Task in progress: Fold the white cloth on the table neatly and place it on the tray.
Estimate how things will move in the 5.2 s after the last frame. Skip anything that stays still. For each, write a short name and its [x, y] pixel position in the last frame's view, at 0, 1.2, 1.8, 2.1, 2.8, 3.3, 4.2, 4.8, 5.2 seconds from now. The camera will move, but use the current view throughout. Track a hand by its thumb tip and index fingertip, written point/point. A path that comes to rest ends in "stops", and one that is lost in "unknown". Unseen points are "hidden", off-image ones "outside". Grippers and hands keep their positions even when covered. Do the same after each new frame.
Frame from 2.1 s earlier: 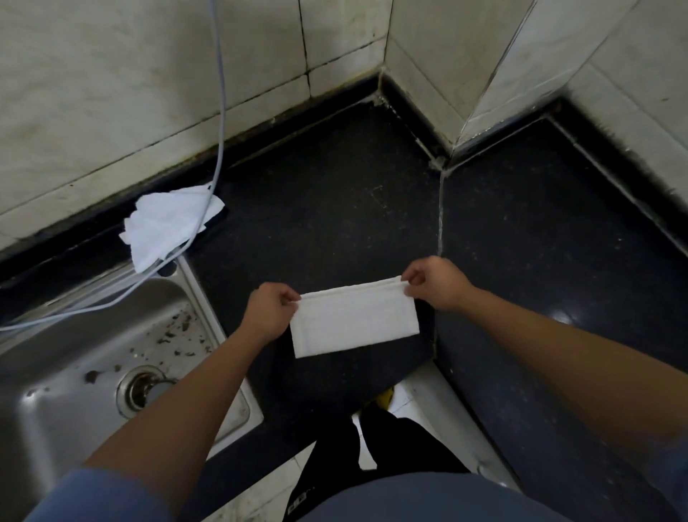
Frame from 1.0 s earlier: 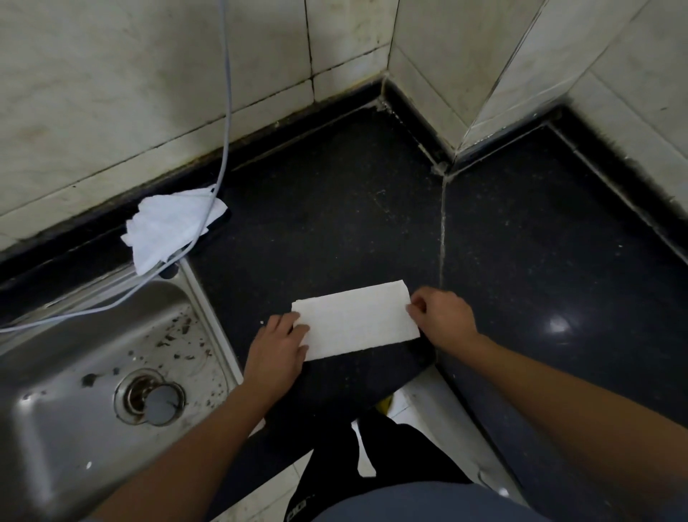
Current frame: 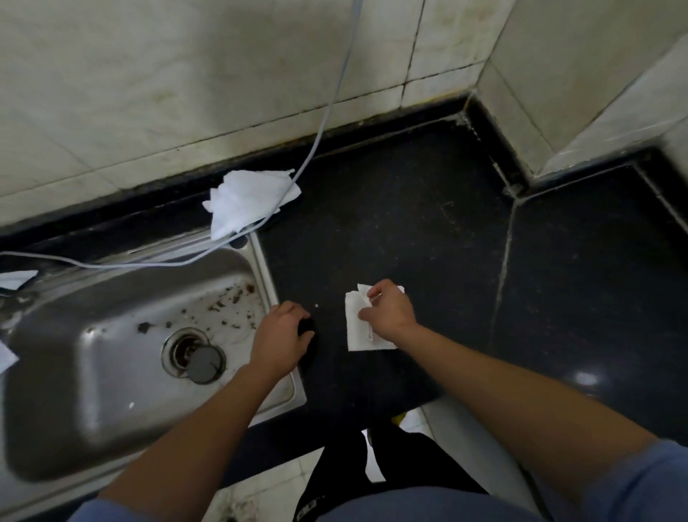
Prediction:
white cloth: [368, 322] [376, 320] [374, 319] [373, 323] [592, 429] outside hidden hidden hidden
left hand: [311, 330]/[308, 311] [348, 348]/[354, 307] [350, 340]/[350, 320] [319, 349]/[317, 337] [438, 301]/[439, 291] outside unknown
right hand: [362, 313]/[370, 297] [413, 361]/[407, 358] [392, 310]/[390, 289] [371, 320]/[373, 290] [553, 363]/[570, 371] outside unknown

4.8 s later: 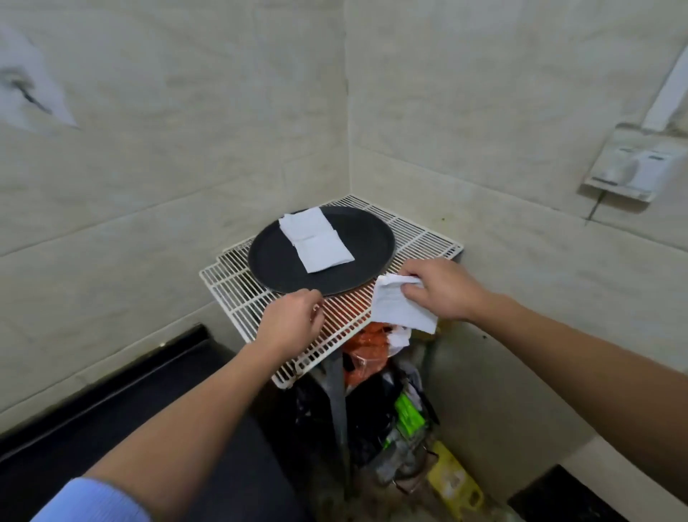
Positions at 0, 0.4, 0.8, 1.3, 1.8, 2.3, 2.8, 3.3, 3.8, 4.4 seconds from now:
white cloth: [401, 305] [338, 244] [323, 239] [319, 237] [324, 237] [327, 250] hidden hidden hidden hidden
left hand: [323, 306]/[322, 304] [301, 270]/[300, 268] [301, 271]/[300, 268] [300, 276]/[296, 272] [270, 279]/[268, 273] [77, 495]/[70, 491] unknown
right hand: [403, 285]/[405, 286] [333, 233]/[331, 233] [314, 231]/[311, 230] [311, 254]/[300, 237] [302, 251]/[294, 242] [139, 375]/[140, 369] outside unknown

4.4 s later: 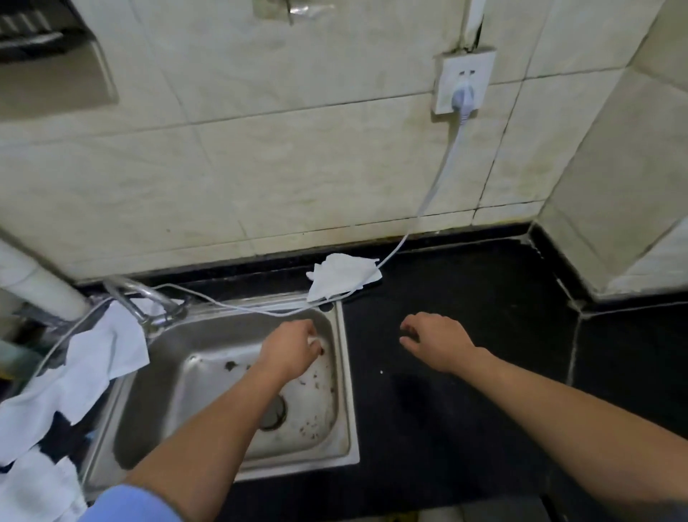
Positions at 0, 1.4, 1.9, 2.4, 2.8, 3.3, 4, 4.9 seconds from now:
white cloth: [342, 276] [387, 246] [473, 391] [460, 386] [450, 393] [441, 380] [428, 381] [450, 394]
left hand: [316, 339]/[314, 331] [385, 218]/[376, 218] [469, 365]/[470, 360] [466, 400]/[459, 395] [436, 411]/[431, 407] [407, 405]/[404, 419] [381, 392]/[382, 396] [419, 420]/[426, 415]
right hand: [400, 336]/[401, 326] [434, 324]/[438, 322] [533, 404]/[534, 401] [499, 396]/[490, 384] [480, 404]/[475, 402] [486, 346]/[487, 355] [450, 388]/[453, 384] [489, 444]/[485, 439]

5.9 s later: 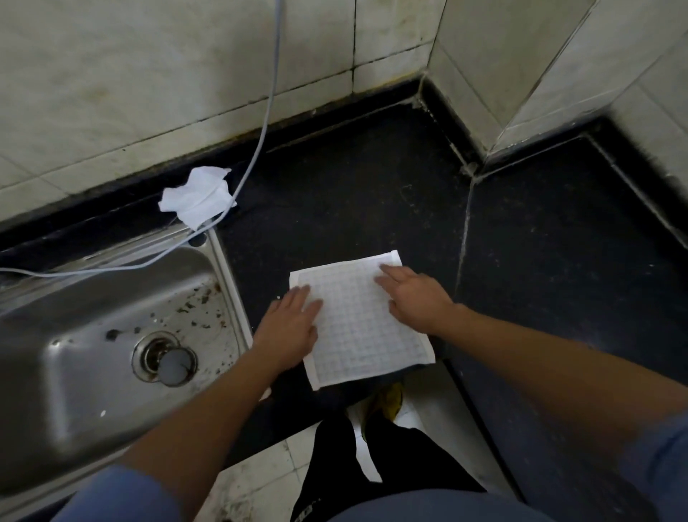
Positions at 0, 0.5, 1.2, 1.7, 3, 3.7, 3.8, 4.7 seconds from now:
white cloth: [359, 320] [353, 310] [358, 317] [364, 315] [357, 295] [360, 297] [361, 297] [318, 303]
left hand: [316, 327]/[318, 300] [332, 339]/[332, 334] [367, 396]/[349, 366] [317, 392]/[325, 381] [322, 317]/[319, 320] [310, 318]/[314, 289] [310, 317]/[314, 289] [280, 313]/[284, 289]
right hand: [390, 300]/[376, 274] [391, 322]/[385, 308] [426, 383]/[427, 374] [432, 354]/[422, 351] [395, 311]/[395, 314] [403, 288]/[413, 290] [406, 291]/[410, 290] [316, 286]/[320, 270]

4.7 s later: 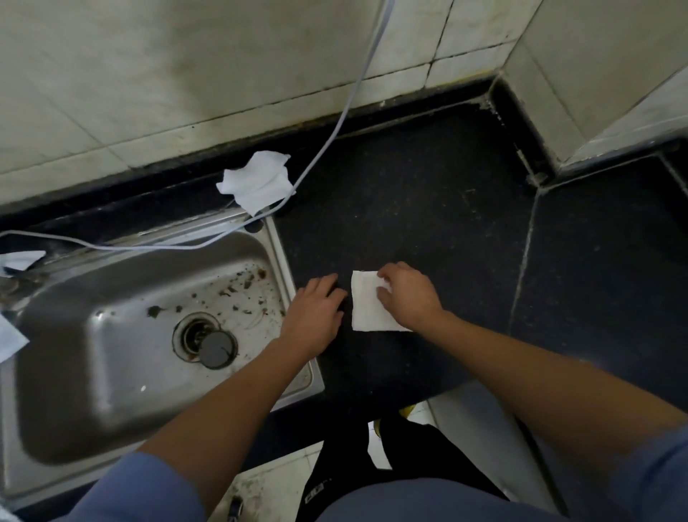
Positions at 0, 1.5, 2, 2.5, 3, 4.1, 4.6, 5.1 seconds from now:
white cloth: [377, 302] [411, 314] outside outside hidden hidden hidden hidden
left hand: [341, 310]/[344, 286] [334, 296]/[337, 280] [582, 417]/[591, 401] outside unknown
right hand: [378, 286]/[380, 269] [413, 310]/[414, 300] outside outside unknown

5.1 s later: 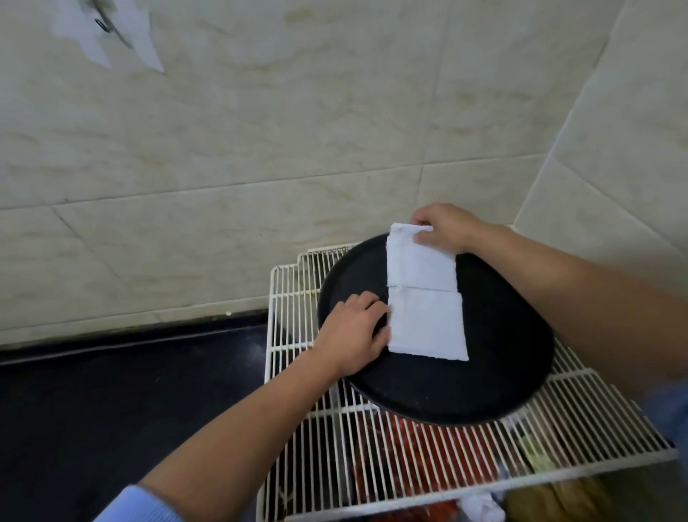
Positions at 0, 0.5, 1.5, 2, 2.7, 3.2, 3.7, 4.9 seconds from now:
left hand: [389, 325]/[389, 307] [388, 325]/[384, 311] outside unknown
right hand: [417, 238]/[415, 236] [397, 271]/[395, 243] outside outside unknown

